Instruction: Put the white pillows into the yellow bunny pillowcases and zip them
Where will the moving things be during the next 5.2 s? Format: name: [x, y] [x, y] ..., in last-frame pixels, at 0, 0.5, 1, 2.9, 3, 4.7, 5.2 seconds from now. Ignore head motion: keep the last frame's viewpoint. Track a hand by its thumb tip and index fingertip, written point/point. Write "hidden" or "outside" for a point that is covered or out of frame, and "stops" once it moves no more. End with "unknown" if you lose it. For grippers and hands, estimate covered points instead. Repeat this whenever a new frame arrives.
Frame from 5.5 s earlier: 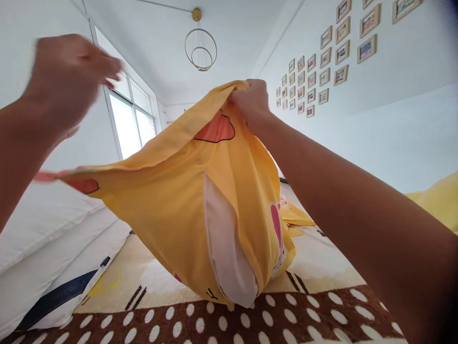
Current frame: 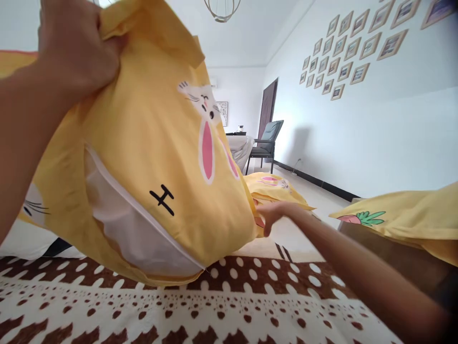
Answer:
yellow bunny pillowcase: [157, 153] [135, 160] [206, 260] [200, 267] [200, 264] [206, 224] [207, 224]
white pillow: [136, 227] [136, 228] [209, 231] [207, 233] [209, 232] [197, 228] [187, 245]
right hand: [256, 213]/[249, 200] [264, 185]/[263, 183] [277, 170]/[278, 169] [243, 249]/[253, 252] [245, 248]/[256, 251] [270, 219]/[262, 218] [259, 209]/[253, 205]

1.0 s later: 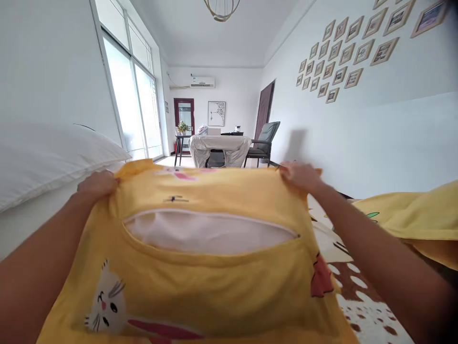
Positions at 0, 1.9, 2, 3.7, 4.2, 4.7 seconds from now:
yellow bunny pillowcase: [204, 263] [198, 270] [198, 267] [203, 226] [205, 225] [197, 224]
white pillow: [208, 232] [204, 234] [207, 234] [194, 229] [183, 247] [180, 247]
left hand: [126, 178]/[110, 183] [159, 246]/[160, 252] [160, 247]/[161, 254] [250, 249]/[257, 241] [256, 237]/[255, 237] [257, 238]/[260, 225]
right hand: [276, 171]/[278, 169] [242, 251]/[252, 254] [244, 250]/[255, 253] [269, 220]/[261, 219] [258, 209]/[252, 206] [269, 216]/[261, 215]

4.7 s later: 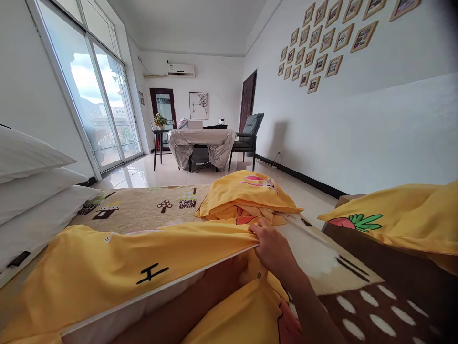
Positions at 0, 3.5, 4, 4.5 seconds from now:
white pillow: [129, 313] hidden hidden [210, 314]
right hand: [261, 244]/[250, 241] [248, 238]/[237, 227] [241, 234]/[239, 224] [258, 246]/[241, 236]

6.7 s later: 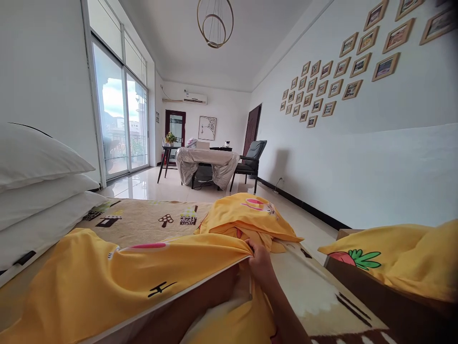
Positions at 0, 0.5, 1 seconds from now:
right hand: [245, 255]/[237, 247] [248, 264]/[239, 260] [244, 254]/[236, 246]

